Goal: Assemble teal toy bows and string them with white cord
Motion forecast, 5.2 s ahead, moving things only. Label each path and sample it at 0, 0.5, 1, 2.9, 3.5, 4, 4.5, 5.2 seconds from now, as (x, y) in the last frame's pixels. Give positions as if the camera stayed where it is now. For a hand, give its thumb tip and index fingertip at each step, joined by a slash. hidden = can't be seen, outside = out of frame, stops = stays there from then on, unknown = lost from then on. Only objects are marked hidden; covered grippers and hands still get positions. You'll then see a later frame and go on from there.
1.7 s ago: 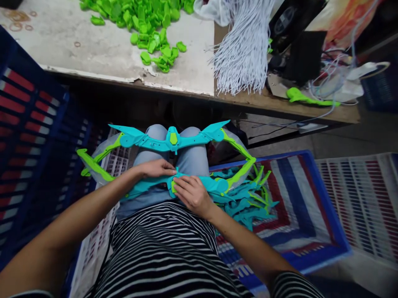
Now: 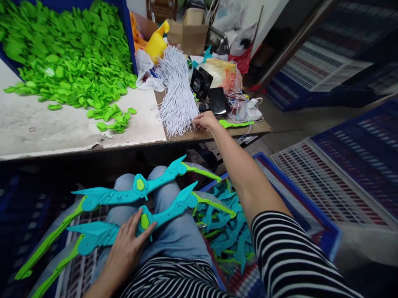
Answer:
teal toy bow with green tips: (145, 222) (143, 223) (140, 224) (142, 226) (144, 230) (145, 234) stops
small green plastic cap: (144, 222) (143, 222) (140, 224) (143, 225) (143, 230) hidden hidden (145, 231)
white cord: hidden (202, 146) (208, 161) (173, 252) (170, 254) (155, 258) stops
white cord: hidden hidden hidden hidden (201, 114) (215, 143) (214, 140) (183, 186)
left hand: (141, 234)/(155, 222) (152, 237)/(159, 222) (215, 236)/(216, 239) (125, 246)/(127, 239) (181, 223)/(183, 220) (202, 191)/(202, 193) (214, 187)/(215, 189) (151, 184)/(147, 192)
right hand: (190, 123)/(193, 122) (207, 167)/(210, 163) (236, 230)/(236, 229) (217, 149)/(212, 148) (206, 128)/(206, 129) (227, 186)/(226, 188) (220, 184)/(218, 185) (219, 192)/(224, 178)

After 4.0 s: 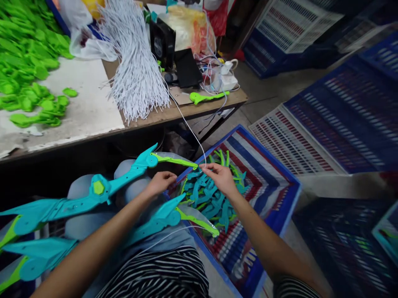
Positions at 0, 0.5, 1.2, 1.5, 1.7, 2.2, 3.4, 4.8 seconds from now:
teal toy bow with green tips: (99, 189) (99, 189) (102, 186) (105, 187) (101, 187) (106, 188) (109, 192) (28, 244)
white cord: (185, 122) (184, 117) (149, 179) (91, 216) (80, 232) (108, 230) (71, 230) (88, 208)
left hand: (178, 177)/(177, 180) (191, 170)/(193, 171) (102, 188)/(99, 198) outside outside outside outside outside
right hand: (201, 168)/(202, 170) (196, 166)/(194, 167) (196, 174)/(200, 159) (196, 174)/(198, 161) (188, 169)/(189, 159) (84, 209)/(69, 198) (87, 205)/(85, 194) outside

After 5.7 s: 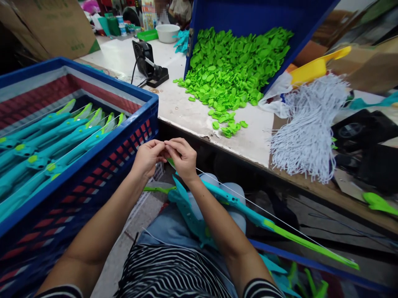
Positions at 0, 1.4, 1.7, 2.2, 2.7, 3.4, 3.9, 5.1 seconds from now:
teal toy bow with green tips: (204, 233) (209, 224) (209, 225) (214, 271) (214, 273) (216, 274) (205, 273) (205, 273)
white cord: (180, 251) hidden (173, 246) (172, 268) (182, 262) (183, 261) (179, 263) (193, 267)
white cord: (258, 207) (203, 231) (203, 231) hidden hidden hidden hidden hidden
left hand: (169, 143)/(165, 146) (137, 221)/(137, 226) (150, 224)/(147, 229) (131, 194)/(132, 186) (143, 190)/(144, 168) (149, 186)/(152, 171) (146, 186)/(149, 181) (144, 165)/(138, 166)
right hand: (168, 145)/(162, 143) (144, 194)/(141, 185) (150, 187)/(144, 181) (154, 203)/(155, 191) (155, 205)/(156, 192) (154, 205)/(154, 194) (149, 185)/(142, 184) (149, 178)/(144, 181)

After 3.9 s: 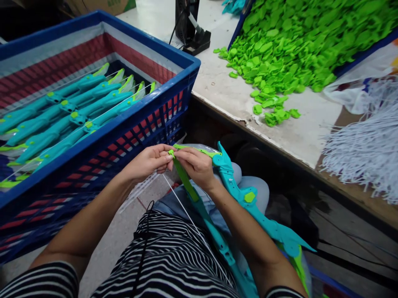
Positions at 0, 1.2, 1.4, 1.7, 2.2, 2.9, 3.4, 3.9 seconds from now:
teal toy bow with green tips: (223, 248) (234, 252) (238, 256) (236, 254) (235, 254) (225, 257) (226, 258) (227, 249)
teal toy bow with green tips: (249, 198) (249, 198) (249, 198) (249, 198) (249, 198) (249, 198) (249, 198) (252, 208)
white cord: (199, 232) (225, 242) (232, 248) (233, 251) (234, 253) (201, 236) (201, 242) (195, 242)
left hand: (178, 156)/(178, 153) (182, 132)/(174, 133) (190, 137)/(182, 139) (192, 139)/(182, 143) (185, 141)/(184, 141) (184, 150)/(176, 156) (178, 158)/(179, 163) (159, 186)/(162, 185)
right hand: (179, 157)/(171, 155) (184, 148)/(177, 149) (193, 138)/(185, 140) (186, 138)/(176, 132) (186, 139)/(179, 141) (185, 149)/(182, 154) (183, 155)/(179, 158) (232, 182)/(235, 175)

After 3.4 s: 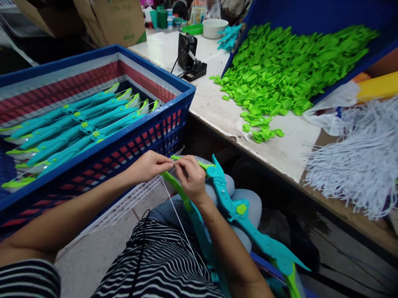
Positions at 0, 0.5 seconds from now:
teal toy bow with green tips: (241, 210) (244, 220)
left hand: (173, 166)/(174, 171) (155, 192)/(157, 191)
right hand: (177, 164)/(174, 166) (222, 192)/(225, 185)

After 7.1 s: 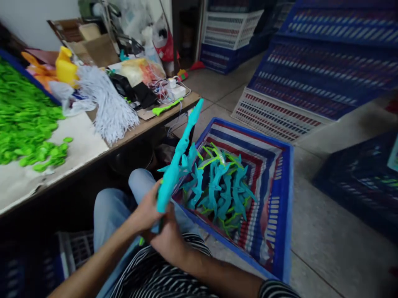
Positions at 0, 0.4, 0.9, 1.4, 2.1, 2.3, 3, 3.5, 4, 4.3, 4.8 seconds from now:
teal toy bow with green tips: (181, 149) (89, 223) (98, 205) (107, 206) (119, 199) (119, 198) (119, 199) (118, 198) (114, 192) stops
teal toy bow with green tips: (183, 190) (133, 230) (141, 220) (146, 218) stops
small green plastic cap: hidden hidden hidden hidden hidden (72, 145) (88, 161) (118, 190) (118, 196) stops
left hand: (173, 204)/(168, 184) outside (51, 250)/(55, 263) (46, 241)/(42, 243) (124, 200)/(112, 187) (124, 200)/(113, 187) (113, 195)/(118, 188) (117, 200)/(115, 189) (110, 193)/(111, 197) (109, 187)/(111, 196) (115, 191)/(111, 195)

